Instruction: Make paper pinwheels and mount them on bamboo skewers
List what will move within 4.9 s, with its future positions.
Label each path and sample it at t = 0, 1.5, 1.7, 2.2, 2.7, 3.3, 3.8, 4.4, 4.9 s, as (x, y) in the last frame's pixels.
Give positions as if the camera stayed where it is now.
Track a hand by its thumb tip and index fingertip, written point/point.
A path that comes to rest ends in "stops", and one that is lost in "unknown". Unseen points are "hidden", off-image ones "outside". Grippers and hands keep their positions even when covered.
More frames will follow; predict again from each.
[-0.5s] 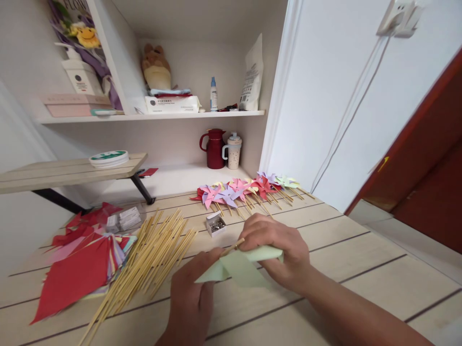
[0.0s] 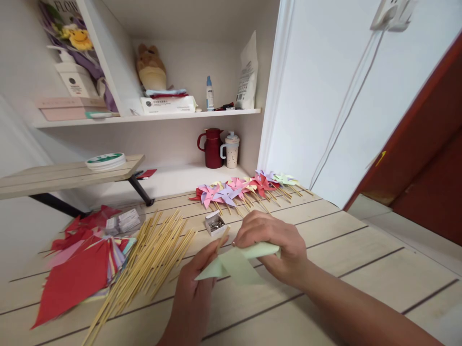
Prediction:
light green paper pinwheel: (236, 260) (237, 261) (238, 261) (238, 261) (238, 261) (239, 262) (239, 261) (230, 255) (217, 277)
bamboo skewer: (219, 242) (227, 247) (227, 247) (228, 246) (229, 246) (229, 247) (229, 246) (208, 235) (198, 230)
left hand: (215, 273)/(222, 243) (215, 265)/(227, 243) (215, 265)/(228, 243) (215, 265)/(228, 243) (214, 267)/(230, 245) (214, 266)/(229, 243) (214, 267)/(229, 244) (208, 248)/(212, 232) (198, 241)/(202, 227)
right hand: (248, 242)/(239, 250) (247, 242)/(240, 248) (247, 242)/(238, 249) (249, 242)/(240, 249) (248, 244)/(239, 250) (249, 244)/(239, 250) (248, 243)/(240, 250) (237, 240)/(233, 245) (221, 265)/(222, 266)

